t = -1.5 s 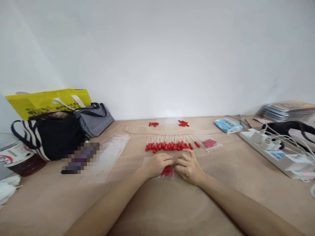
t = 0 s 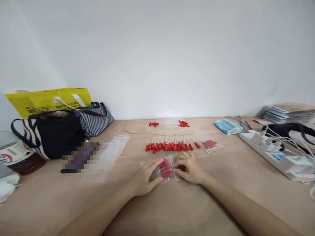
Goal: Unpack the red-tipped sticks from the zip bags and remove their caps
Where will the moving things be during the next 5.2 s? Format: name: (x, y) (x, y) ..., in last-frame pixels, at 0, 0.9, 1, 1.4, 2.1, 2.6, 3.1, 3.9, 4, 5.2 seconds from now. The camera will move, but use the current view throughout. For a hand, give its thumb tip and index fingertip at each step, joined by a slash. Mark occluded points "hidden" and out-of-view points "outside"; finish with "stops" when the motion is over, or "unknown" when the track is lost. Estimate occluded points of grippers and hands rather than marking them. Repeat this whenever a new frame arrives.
bunch of red-tipped sticks: hidden hidden hidden (169, 167) (180, 167) (204, 139) (192, 143) (195, 145) stops
bunch of red-tipped sticks: hidden hidden hidden hidden (164, 167) (164, 167) (164, 167) (164, 167) (166, 167) (177, 170)
right hand: (174, 170)/(175, 170) (169, 179)/(174, 172) (171, 178)/(175, 172) (173, 175)/(176, 167) (179, 173)/(179, 169) (202, 140)/(201, 139) (189, 144)/(188, 146) (170, 171)/(171, 165) (169, 173)/(171, 166) (177, 176)/(178, 169)

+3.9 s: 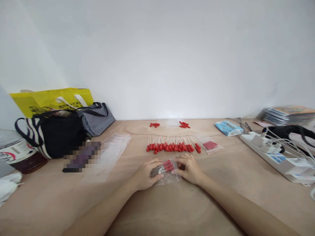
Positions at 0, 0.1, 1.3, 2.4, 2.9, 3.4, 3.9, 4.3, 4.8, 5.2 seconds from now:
clear zip bag: (164, 172) (164, 173) (165, 173) (164, 171) (163, 172) (161, 173) (162, 172) (161, 173) (160, 175) (156, 176)
bunch of red-tipped sticks: (166, 167) (167, 167) (179, 171) (186, 163) (203, 140) (195, 143) (197, 145) stops
left hand: (163, 176)/(166, 164) (164, 177)/(167, 166) (163, 180)/(167, 166) (159, 177)/(162, 163) (159, 177)/(162, 164) (168, 184)/(174, 173) (167, 180)/(171, 172) (165, 181)/(170, 170) (156, 168)/(156, 163) (151, 165)/(148, 167)
right hand: (171, 172)/(172, 165) (171, 174)/(172, 166) (179, 177)/(179, 169) (186, 166)/(186, 165) (202, 142)/(201, 140) (193, 144)/(192, 143) (199, 142)/(198, 145) (195, 148)/(194, 146) (194, 148)/(192, 148) (202, 144)/(200, 144)

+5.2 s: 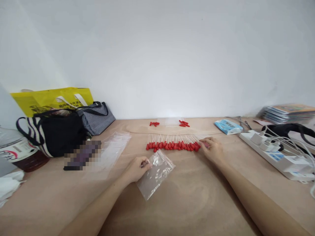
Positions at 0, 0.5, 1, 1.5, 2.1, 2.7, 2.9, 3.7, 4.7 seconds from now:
clear zip bag: (155, 174) (109, 156) (104, 164) stops
clear zip bag: hidden (207, 143) (210, 141) (178, 161) (165, 171) stops
left hand: (150, 163)/(148, 165) (105, 154)/(99, 148) (149, 159)/(150, 152) (147, 156)/(148, 148) (163, 181)/(169, 167) (172, 170)/(177, 161) (172, 169)/(177, 163) stops
right hand: (201, 143)/(199, 142) (213, 142)/(221, 144) (217, 136)/(219, 141) (193, 151)/(195, 152) (178, 159)/(180, 157) (176, 172)/(177, 169) (177, 172)/(177, 167) (179, 172)/(176, 173) (179, 169)/(177, 171)

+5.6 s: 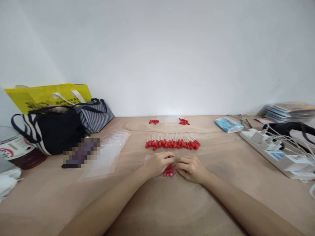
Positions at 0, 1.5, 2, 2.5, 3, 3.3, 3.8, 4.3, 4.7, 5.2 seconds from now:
clear zip bag: (163, 169) (173, 165) (171, 164) (169, 164) (170, 163) (169, 161) stops
bunch of red-tipped sticks: hidden hidden hidden hidden hidden (164, 161) (160, 162) (134, 142) (138, 137) (147, 141)
left hand: (172, 162)/(174, 165) (160, 158)/(158, 163) (160, 166)/(158, 158) (164, 169)/(162, 165) (163, 167)/(165, 168) (157, 160)/(158, 165) (162, 164)/(164, 161) (132, 142)/(131, 142) (139, 140)/(138, 139) (150, 146)/(149, 142)
right hand: (177, 167)/(176, 170) (183, 157)/(182, 157) (177, 174)/(175, 157) (177, 166)/(176, 159) stops

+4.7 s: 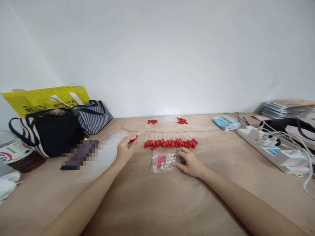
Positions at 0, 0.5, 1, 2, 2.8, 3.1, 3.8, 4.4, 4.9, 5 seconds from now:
bunch of red-tipped sticks: (136, 137) (145, 141) stops
bunch of red-tipped sticks: (165, 159) (165, 159) (165, 159) (164, 162) (158, 158) (154, 155) (165, 147) (188, 146) (190, 141) (190, 141)
left hand: (137, 140)/(137, 139) (148, 146)/(147, 142) (147, 146)/(145, 141) (159, 167)/(161, 167) (156, 159)/(159, 159) (151, 154)/(152, 154) (162, 145)/(158, 145) (167, 168)/(169, 159) (156, 175)/(162, 161) (156, 174)/(163, 164)
right hand: (175, 164)/(175, 159) (175, 164)/(175, 159) (175, 165)/(175, 159) (175, 166)/(174, 160) (174, 167)/(174, 161) (175, 167)/(174, 161) (174, 153)/(172, 156) (182, 139)/(184, 145) (181, 135)/(184, 137) (181, 137)/(184, 138)

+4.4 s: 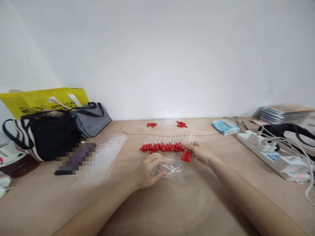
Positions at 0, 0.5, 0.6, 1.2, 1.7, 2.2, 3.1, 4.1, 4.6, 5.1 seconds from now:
clear zip bag: (168, 170) (166, 167) (166, 166) (165, 169) (162, 172) (102, 165) (93, 173) stops
bunch of red-tipped sticks: (188, 151) (190, 145) stops
red-tipped stick: hidden hidden hidden hidden hidden hidden hidden (154, 141) (165, 162) (165, 164)
left hand: (166, 174)/(168, 165) (155, 181)/(161, 167) (155, 180)/(162, 169) (156, 183)/(162, 168) (155, 170)/(153, 159) (97, 160)/(95, 158) (157, 181)/(164, 167) (153, 146)/(153, 145) (158, 164)/(159, 162) (163, 165)/(166, 162)
right hand: (181, 143)/(184, 149) (180, 139)/(184, 141) (180, 141)/(183, 142) (177, 160)/(175, 156) (173, 190)/(165, 174) (173, 185)/(166, 174) (175, 177)/(169, 163) (171, 169)/(166, 161) (171, 165)/(168, 156) (169, 165)/(167, 164)

